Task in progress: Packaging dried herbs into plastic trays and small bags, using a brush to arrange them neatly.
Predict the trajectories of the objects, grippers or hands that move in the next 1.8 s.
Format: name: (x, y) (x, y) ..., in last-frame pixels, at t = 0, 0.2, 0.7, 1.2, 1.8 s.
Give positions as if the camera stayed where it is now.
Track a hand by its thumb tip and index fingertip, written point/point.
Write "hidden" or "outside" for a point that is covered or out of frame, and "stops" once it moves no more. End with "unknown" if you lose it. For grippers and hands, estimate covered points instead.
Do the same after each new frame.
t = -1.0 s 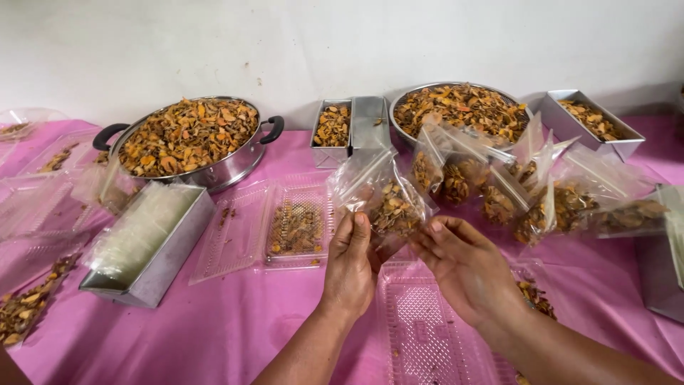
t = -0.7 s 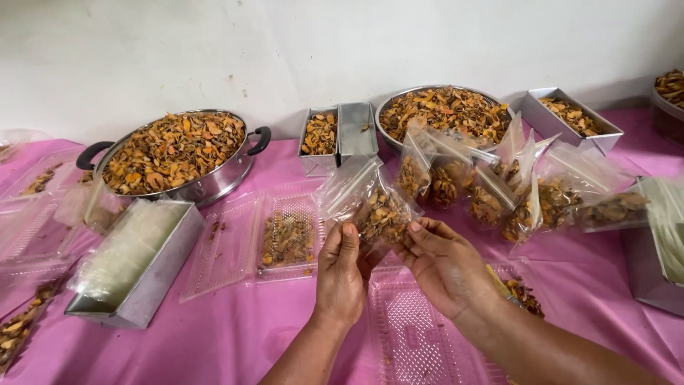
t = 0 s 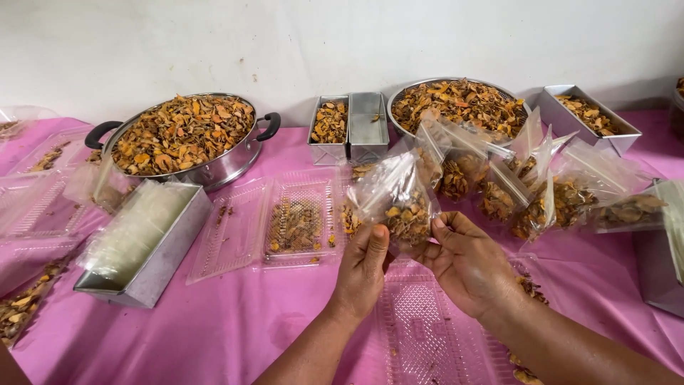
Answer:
small clear zip bag of dried herbs: (398, 205) (387, 200) (392, 207) (395, 212) (522, 241)
left hand: (382, 232)/(391, 245) (400, 235)/(408, 210) (414, 244)/(429, 234) (410, 254)/(414, 269) (460, 326)/(466, 283)
right hand: (435, 225)/(428, 221) (434, 222)/(431, 221) (435, 228)/(433, 230) (460, 228)/(440, 229) (557, 266)/(538, 252)

